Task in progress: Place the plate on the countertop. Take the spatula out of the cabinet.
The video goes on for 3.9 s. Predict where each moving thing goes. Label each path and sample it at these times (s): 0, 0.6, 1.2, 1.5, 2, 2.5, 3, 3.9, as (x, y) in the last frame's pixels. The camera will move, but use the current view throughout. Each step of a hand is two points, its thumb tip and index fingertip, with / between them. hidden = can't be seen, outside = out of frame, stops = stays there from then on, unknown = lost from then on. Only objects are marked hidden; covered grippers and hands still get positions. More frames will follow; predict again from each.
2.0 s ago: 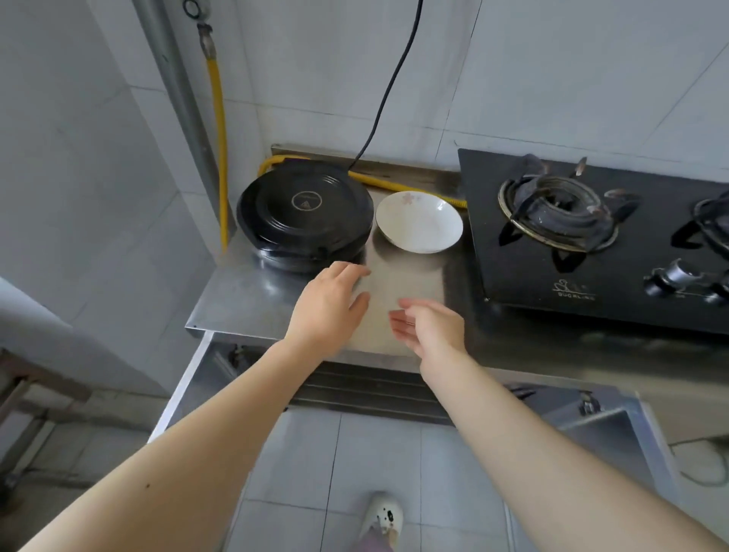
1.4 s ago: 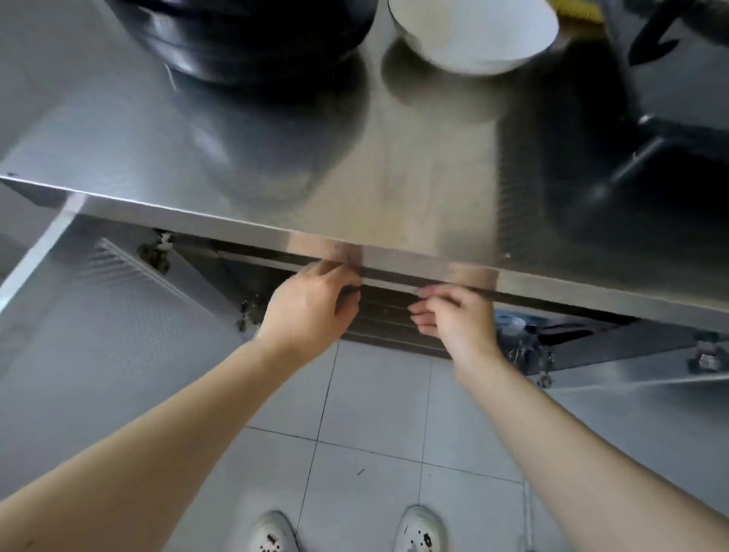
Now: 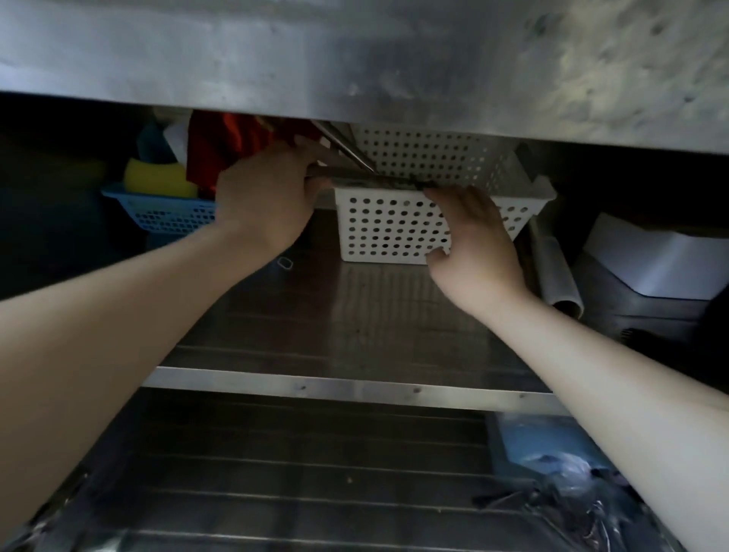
metal spatula: (382, 180) (366, 156) (397, 193) (411, 271) (514, 476) hidden hidden outside
white perforated basket: (427, 205) (429, 212) (397, 211) (397, 211) hidden hidden hidden hidden
left hand: (325, 165)/(317, 154) (285, 165)/(279, 171) (286, 192)/(309, 232) (296, 252)/(311, 292) (201, 424)/(188, 534) unknown
right hand: (435, 248)/(429, 185) (435, 252)/(432, 193) (411, 222)/(410, 208) (406, 258)/(397, 259) (487, 458)/(468, 467) unknown

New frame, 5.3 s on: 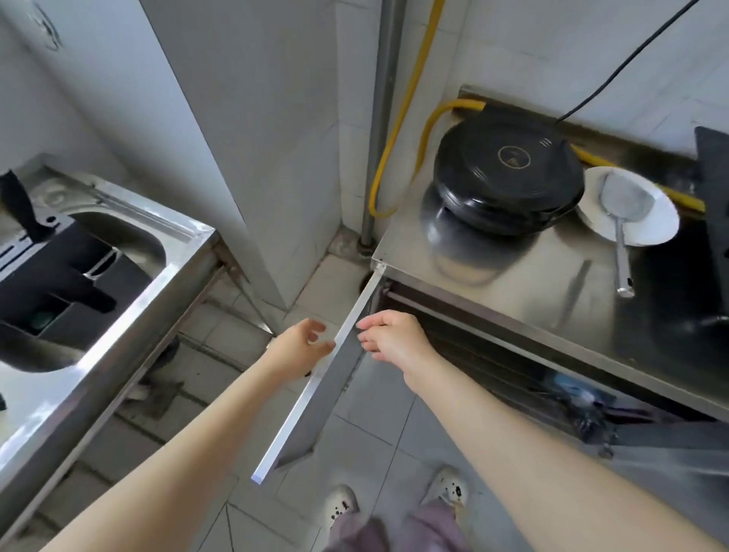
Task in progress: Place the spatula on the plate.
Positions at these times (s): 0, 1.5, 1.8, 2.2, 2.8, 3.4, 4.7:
metal cabinet door: (325, 381) (463, 339) (473, 345) stops
metal cabinet door: outside outside outside outside outside outside (707, 410)
left hand: (333, 342)/(322, 328) (525, 357)/(520, 336) (682, 465)/(660, 436) outside outside (638, 369)/(656, 349) (625, 163)/(627, 142)
right hand: (372, 337)/(358, 329) (638, 419)/(627, 404) outside/(718, 440) outside outside (694, 369)/(660, 395) outside

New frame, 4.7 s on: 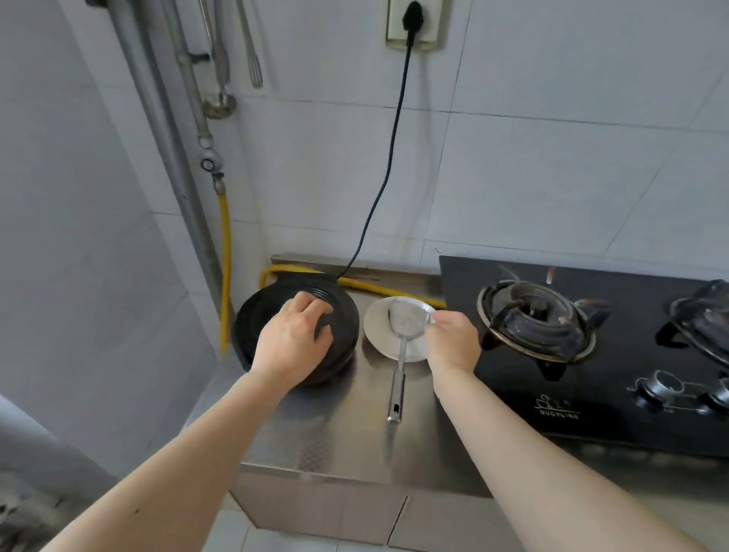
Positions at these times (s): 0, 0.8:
left hand: (328, 323)/(328, 306) (273, 318)/(247, 302)
right hand: (441, 324)/(436, 313) (327, 320)/(357, 305)

